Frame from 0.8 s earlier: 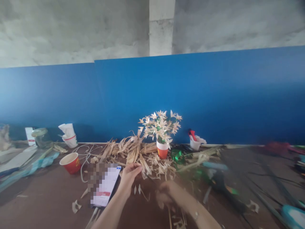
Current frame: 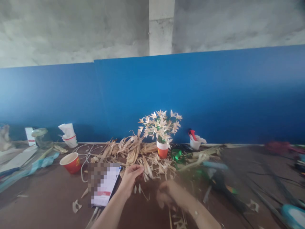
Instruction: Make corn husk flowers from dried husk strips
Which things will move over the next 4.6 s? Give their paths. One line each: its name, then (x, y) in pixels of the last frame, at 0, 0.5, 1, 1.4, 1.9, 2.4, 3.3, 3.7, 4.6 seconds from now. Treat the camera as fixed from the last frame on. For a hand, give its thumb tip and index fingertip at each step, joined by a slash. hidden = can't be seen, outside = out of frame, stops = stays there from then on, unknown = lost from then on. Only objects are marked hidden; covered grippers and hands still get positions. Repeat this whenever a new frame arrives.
dark scissors: (156, 185) (156, 185) (163, 172) (166, 171) (157, 183) (157, 181) (157, 183) stops
dried corn husk strip: (146, 170) (142, 167) (152, 176) (147, 173) (145, 169) stops
left hand: (145, 168)/(143, 171) (141, 165)/(139, 169) (155, 176)/(150, 178) (152, 172)/(149, 176) (147, 167)/(145, 171) (147, 167)/(146, 172) (146, 167)/(143, 170) stops
right hand: (157, 185)/(159, 199) (155, 187)/(157, 196) (156, 180)/(158, 177) (158, 177)/(160, 175) (151, 190)/(153, 192) (152, 187)/(154, 191) (152, 187)/(155, 191) (152, 188)/(155, 192) (154, 191)/(156, 193)

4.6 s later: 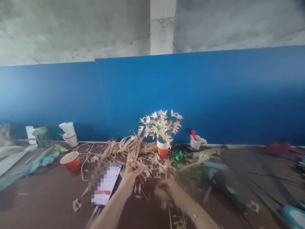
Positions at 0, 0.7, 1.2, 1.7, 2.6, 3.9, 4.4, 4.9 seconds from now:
right hand: (154, 190)/(156, 192) (155, 187)/(156, 195) (155, 188)/(158, 199) (154, 193)/(158, 200) (153, 196)/(157, 204) (154, 194)/(157, 198) stops

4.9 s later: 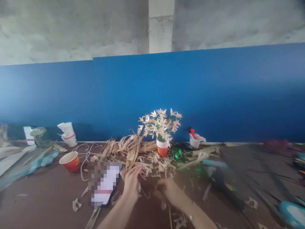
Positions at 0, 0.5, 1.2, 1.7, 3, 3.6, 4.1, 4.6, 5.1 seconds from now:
dark scissors: (156, 184) (156, 185) (156, 183) (157, 183) (158, 184) (165, 178) (167, 173) (165, 181) (175, 166)
left hand: (142, 165)/(142, 169) (144, 165)/(143, 169) (142, 163)/(140, 167) (144, 165)/(143, 167) (146, 168)/(146, 170) (146, 174)/(144, 162) (148, 169)/(145, 163) (150, 174)/(151, 171) (147, 168)/(144, 163)
right hand: (153, 193)/(156, 196) (154, 192)/(154, 196) (156, 184)/(157, 194) (156, 195)/(158, 197) (156, 187)/(158, 198) (166, 184)/(165, 181) (169, 182)/(171, 182) (164, 187)/(167, 189) (175, 175)/(178, 176)

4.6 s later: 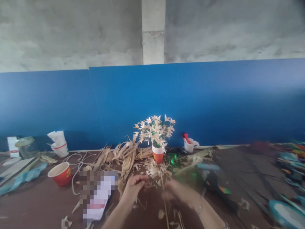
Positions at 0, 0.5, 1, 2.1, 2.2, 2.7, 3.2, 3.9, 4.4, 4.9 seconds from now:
dark scissors: (162, 188) (171, 172) (171, 174) hidden hidden hidden hidden hidden hidden hidden
thin wooden stick: (166, 210) (166, 210) (166, 210) (146, 184) (145, 182) (148, 178) (162, 165) (149, 179) (154, 177) (148, 182)
small corn husk petal: (146, 178) (140, 174) (144, 176) (145, 190) (145, 190) (147, 182) (147, 176) (145, 180) stops
left hand: (146, 182)/(148, 179) (143, 175)/(140, 170) (145, 176)/(143, 176) (148, 183)/(146, 182) (149, 186)/(148, 183) (151, 181)/(149, 187) (147, 178)/(147, 184) (147, 179)/(146, 188) (146, 179)/(146, 183) (146, 180)/(145, 188)
right hand: (161, 195)/(164, 197) (171, 181)/(174, 182) (173, 180)/(173, 180) unknown

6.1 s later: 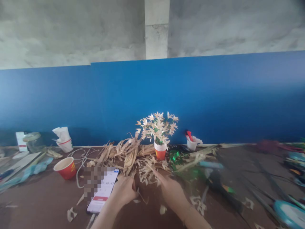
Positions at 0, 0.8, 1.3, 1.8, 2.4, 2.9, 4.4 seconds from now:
thin wooden stick: (153, 170) (154, 171) (158, 169) (155, 170) (155, 171) hidden (150, 177)
small corn husk petal: (137, 190) (149, 183) (153, 181) (153, 181) (154, 181) (154, 178) (148, 177)
left hand: (132, 195)/(135, 194) (146, 187)/(150, 189) (152, 186)/(154, 190) (151, 181)/(151, 186) (155, 180)/(153, 185) (155, 179)/(153, 184) (150, 176)/(148, 183)
right hand: (167, 185)/(154, 170) (153, 184)/(152, 184) (156, 180)/(158, 185) (155, 182)/(158, 186) (155, 184)/(156, 188) unknown

